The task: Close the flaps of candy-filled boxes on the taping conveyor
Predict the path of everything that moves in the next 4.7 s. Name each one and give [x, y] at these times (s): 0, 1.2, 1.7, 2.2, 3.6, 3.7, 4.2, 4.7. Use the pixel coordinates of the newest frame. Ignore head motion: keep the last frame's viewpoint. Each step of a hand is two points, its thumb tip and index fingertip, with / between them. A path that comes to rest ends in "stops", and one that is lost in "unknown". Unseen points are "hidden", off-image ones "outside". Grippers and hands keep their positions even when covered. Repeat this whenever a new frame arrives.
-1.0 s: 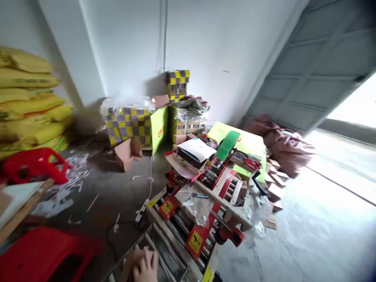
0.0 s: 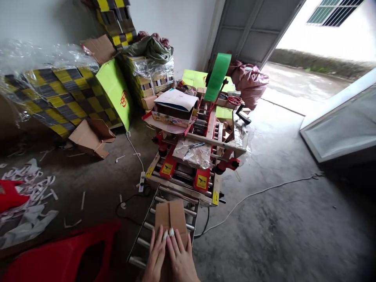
cardboard box of candy: hidden hidden hidden hidden [153, 279] outside [153, 256] [152, 263]
left hand: [163, 245]/[168, 231] outside unknown
right hand: [168, 257]/[165, 236] outside unknown

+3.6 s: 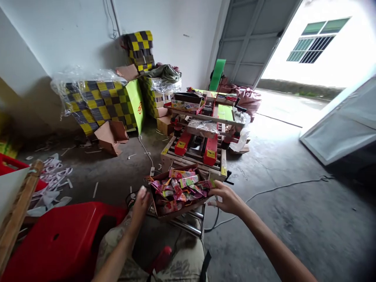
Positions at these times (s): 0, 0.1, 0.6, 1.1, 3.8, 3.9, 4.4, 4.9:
cardboard box of candy: hidden hidden hidden hidden outside outside [131, 208] [184, 190]
right hand: [209, 200]/[207, 196] [210, 194]/[209, 192] [187, 195]/[189, 195] [188, 194]/[189, 190] [120, 246]/[121, 237] [57, 274]/[61, 267] unknown

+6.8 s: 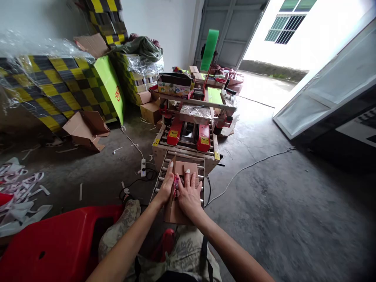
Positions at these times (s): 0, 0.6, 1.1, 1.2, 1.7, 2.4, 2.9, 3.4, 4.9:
left hand: [175, 173]/[179, 168] [187, 184]/[179, 166] [171, 177]/[172, 165] [174, 178]/[173, 165] [175, 179]/[175, 166] [191, 185]/[189, 170] [168, 178]/[164, 167] unknown
right hand: [180, 190]/[177, 175] [191, 179]/[188, 171] [172, 185]/[168, 183] [171, 187]/[168, 186] [173, 196]/[172, 180] [196, 182]/[201, 169] unknown

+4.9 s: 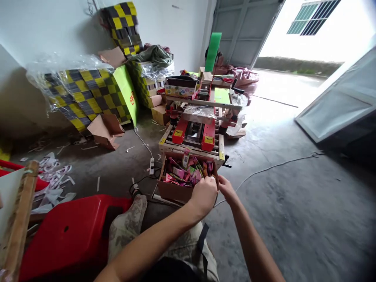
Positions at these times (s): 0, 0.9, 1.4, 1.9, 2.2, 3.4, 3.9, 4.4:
cardboard box of candy: [187, 177] [183, 177] [185, 185] [183, 175] [181, 171] [194, 186] [196, 182] [192, 182]
left hand: [216, 192]/[215, 186] [183, 184]/[188, 173] [192, 205]/[182, 176] [191, 182]/[182, 164] [185, 178]/[183, 168] [194, 181]/[197, 172] [197, 186]/[197, 173] [193, 181]/[191, 167]

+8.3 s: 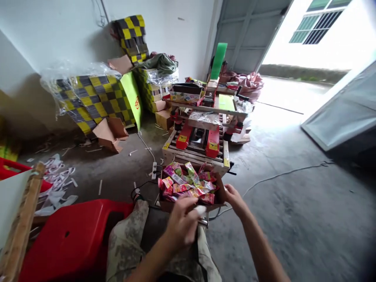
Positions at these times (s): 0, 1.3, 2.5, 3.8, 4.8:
cardboard box of candy: [190, 186] [191, 191] [191, 190] [198, 193] [203, 193]
left hand: [189, 211]/[196, 201] [202, 191]/[189, 175] [178, 173]/[177, 163] [197, 181]/[196, 170] [199, 200]/[195, 182]

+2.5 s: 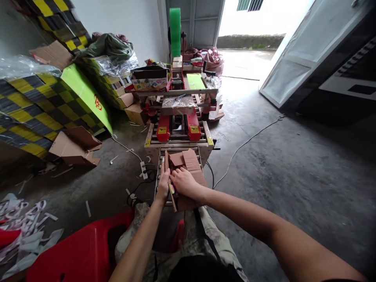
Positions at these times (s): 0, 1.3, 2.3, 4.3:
cardboard box of candy: [185, 180] [192, 181] [197, 179] [188, 166]
left hand: [167, 169]/[163, 159] [188, 170]/[184, 159] [195, 187]/[187, 171] [181, 168]/[180, 155]
right hand: [172, 181]/[170, 177] [200, 156]/[195, 142] [194, 178]/[197, 174] [194, 190]/[184, 170]

